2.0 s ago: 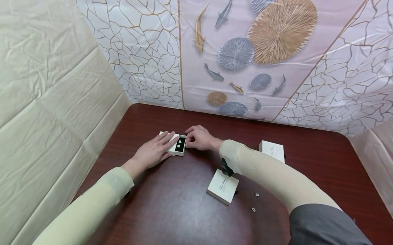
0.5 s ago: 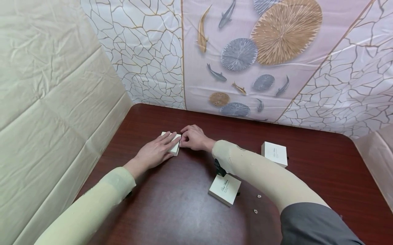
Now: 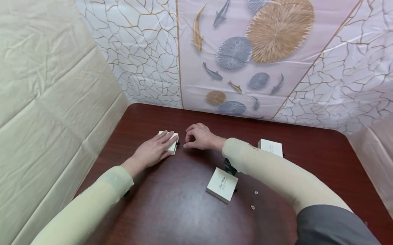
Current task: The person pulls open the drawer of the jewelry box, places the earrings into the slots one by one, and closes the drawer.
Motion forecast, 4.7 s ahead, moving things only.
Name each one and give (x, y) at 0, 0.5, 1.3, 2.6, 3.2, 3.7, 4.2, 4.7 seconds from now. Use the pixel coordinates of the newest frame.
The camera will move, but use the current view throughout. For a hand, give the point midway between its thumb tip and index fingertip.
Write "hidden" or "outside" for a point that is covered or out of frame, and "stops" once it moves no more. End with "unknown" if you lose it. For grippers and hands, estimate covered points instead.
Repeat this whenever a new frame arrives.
white jewelry box with drawer: (222, 185) (222, 185) (223, 184) (223, 175) (215, 161) (211, 152) (209, 148) (210, 148)
left hand: (179, 145) (179, 144) (185, 150) (191, 168) (192, 171) (192, 171) (193, 171) (199, 166)
right hand: (191, 145) (205, 154) (216, 173) (222, 178) (214, 163) (210, 154) (209, 149) (219, 149)

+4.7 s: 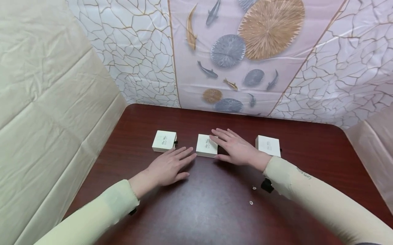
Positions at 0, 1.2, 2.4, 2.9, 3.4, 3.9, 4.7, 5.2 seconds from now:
left hand: (197, 164) (220, 148) (219, 147) unknown
right hand: (216, 146) (229, 144) (223, 147) (223, 147) (224, 148) (228, 149) (234, 149) (236, 149)

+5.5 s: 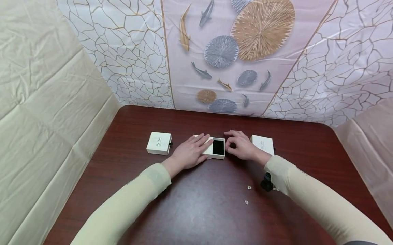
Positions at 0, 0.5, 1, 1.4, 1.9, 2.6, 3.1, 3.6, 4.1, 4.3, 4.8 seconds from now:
small silver earring: (249, 187) (249, 187) (249, 187) (249, 187) (249, 187) (249, 187) (249, 186) (248, 186) (243, 179) (239, 172) (232, 159)
right hand: (231, 149) (237, 150) (244, 159) (247, 168) (252, 176) (253, 183) (253, 185) (252, 185) (249, 179) (245, 172) (238, 160)

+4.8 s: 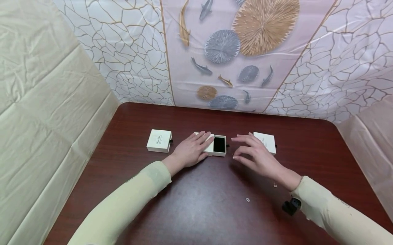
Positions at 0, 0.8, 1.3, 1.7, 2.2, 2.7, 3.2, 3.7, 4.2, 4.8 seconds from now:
small silver earring: (233, 157) (224, 148) (221, 145) stops
right hand: (239, 158) (230, 147) (225, 143) stops

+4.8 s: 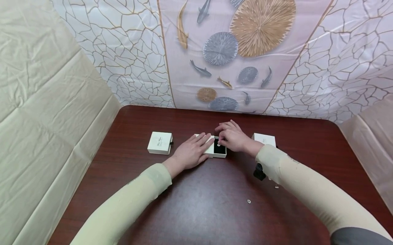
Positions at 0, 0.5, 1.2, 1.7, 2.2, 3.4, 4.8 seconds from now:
small silver earring: (249, 201) (249, 201) (249, 201) (249, 201) (249, 201) (248, 201) (243, 189)
right hand: (223, 143) (225, 143) (231, 146) (243, 162) (249, 184) (251, 199) (248, 187)

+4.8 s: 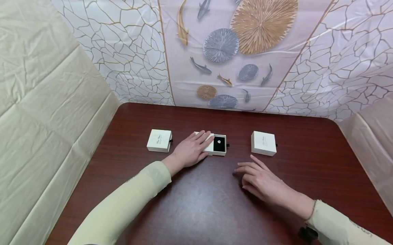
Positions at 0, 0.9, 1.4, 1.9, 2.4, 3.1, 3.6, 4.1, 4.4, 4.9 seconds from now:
small silver earring: (243, 187) (227, 156) (222, 147) stops
right hand: (248, 185) (232, 155) (227, 146) (224, 146) (223, 146) (224, 146) (224, 146) (224, 146) (225, 142) (232, 140)

